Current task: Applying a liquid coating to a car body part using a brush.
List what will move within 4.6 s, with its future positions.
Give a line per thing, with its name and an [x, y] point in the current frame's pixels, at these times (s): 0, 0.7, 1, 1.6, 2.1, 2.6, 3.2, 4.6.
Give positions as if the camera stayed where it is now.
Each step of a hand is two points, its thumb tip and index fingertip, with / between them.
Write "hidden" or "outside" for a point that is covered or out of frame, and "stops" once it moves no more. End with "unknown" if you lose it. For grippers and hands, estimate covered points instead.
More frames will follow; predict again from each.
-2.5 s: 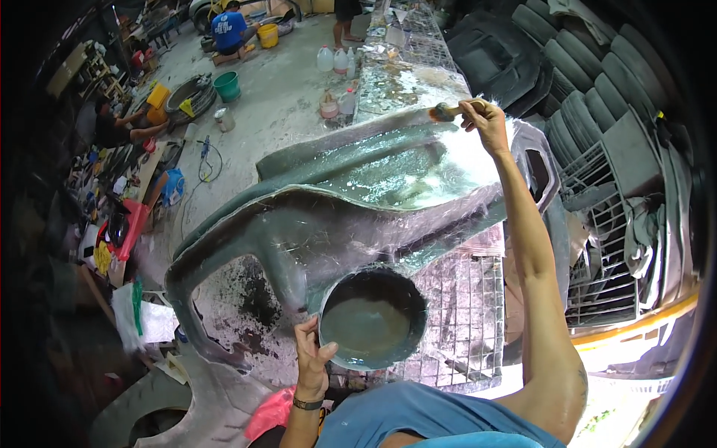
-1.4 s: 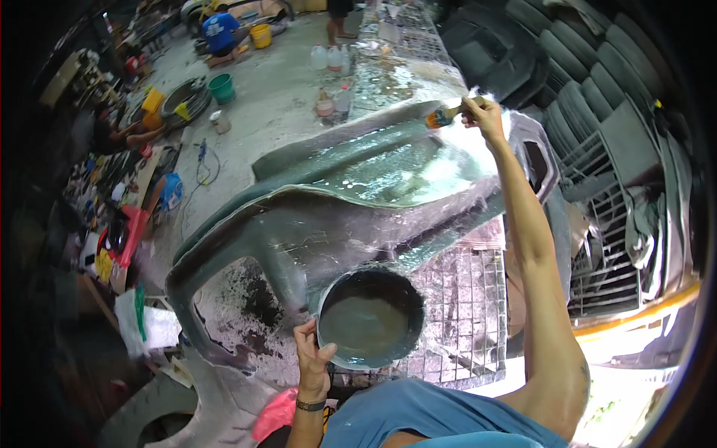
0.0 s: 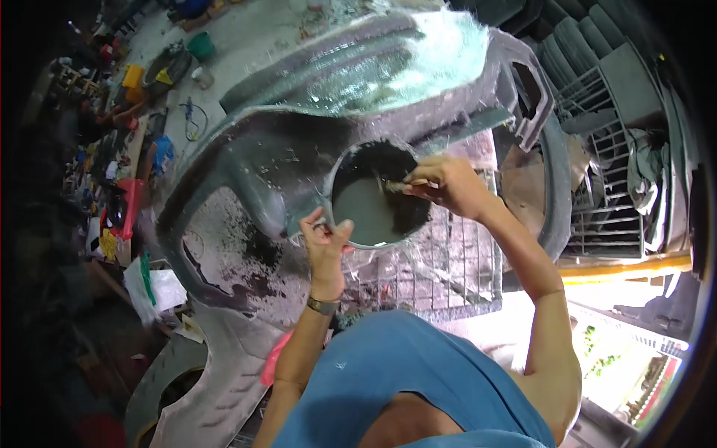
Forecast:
small paintbrush with wooden handle: [406, 187] [347, 93] [390, 104] [465, 91] [457, 120] [489, 101] [482, 109] [463, 158]
round gray resin container: [379, 193] [386, 197] [383, 192] [419, 163] [425, 165] [447, 148] [446, 157] [446, 149]
left hand: [346, 222]/[323, 210] [356, 218]/[336, 207] [356, 214]/[334, 202] [390, 177]/[368, 170] [399, 176]/[378, 169] [419, 157]/[399, 150] [424, 165]/[400, 159] [427, 162]/[400, 152]
right hand: [414, 187]/[416, 180] [345, 88]/[355, 91] [421, 87]/[418, 96] [486, 79]/[480, 90] [475, 127]/[474, 123] [514, 87]/[506, 97] [496, 117]/[494, 112] [476, 157]/[474, 151]

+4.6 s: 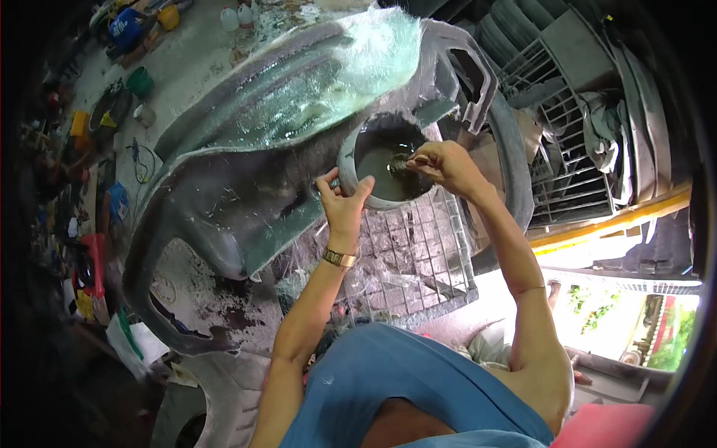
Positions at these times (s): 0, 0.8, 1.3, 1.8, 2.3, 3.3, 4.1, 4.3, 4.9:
small paintbrush with wooden handle: [408, 165] [368, 89] [414, 167] [380, 77] [399, 132] [326, 105] [425, 72] [405, 76] [433, 153]
round gray resin container: [388, 160] [386, 176] [391, 165] [393, 171] [385, 177] [381, 188] [391, 155] [396, 162] [411, 151]
left hand: [369, 177]/[341, 171] [365, 190]/[340, 183] [372, 180]/[345, 174] [373, 185]/[349, 178] [367, 190]/[342, 184] [366, 203]/[342, 197] [366, 169]/[344, 164] [372, 176]/[350, 171] [390, 163]/[364, 160]
right hand: [421, 162]/[418, 156] [381, 87]/[378, 82] [426, 163]/[431, 158] [391, 73]/[392, 74] [415, 115]/[418, 120] [333, 89]/[338, 97] [454, 63]/[448, 75] [404, 65]/[407, 63] [440, 145]/[441, 146]

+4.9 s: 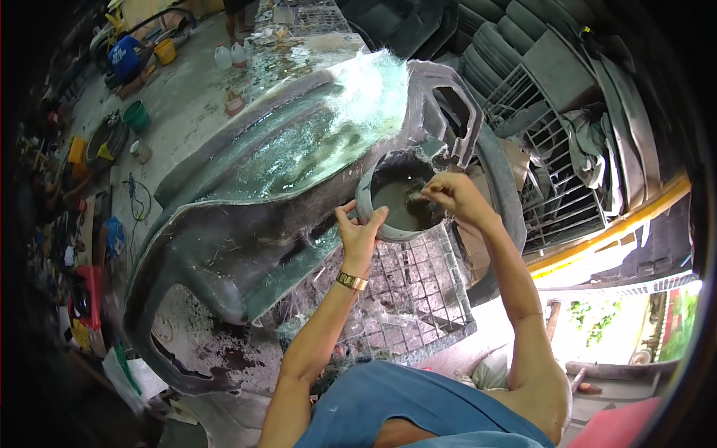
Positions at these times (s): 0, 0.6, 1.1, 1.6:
small paintbrush with wooden handle: [423, 196] [375, 123] [419, 203] [378, 110]
round gray resin container: [402, 195] [400, 209] [402, 201] [401, 206]
right hand: [429, 188]/[430, 188] [377, 118]/[376, 117] [429, 200]/[429, 196] [388, 108]/[387, 109]

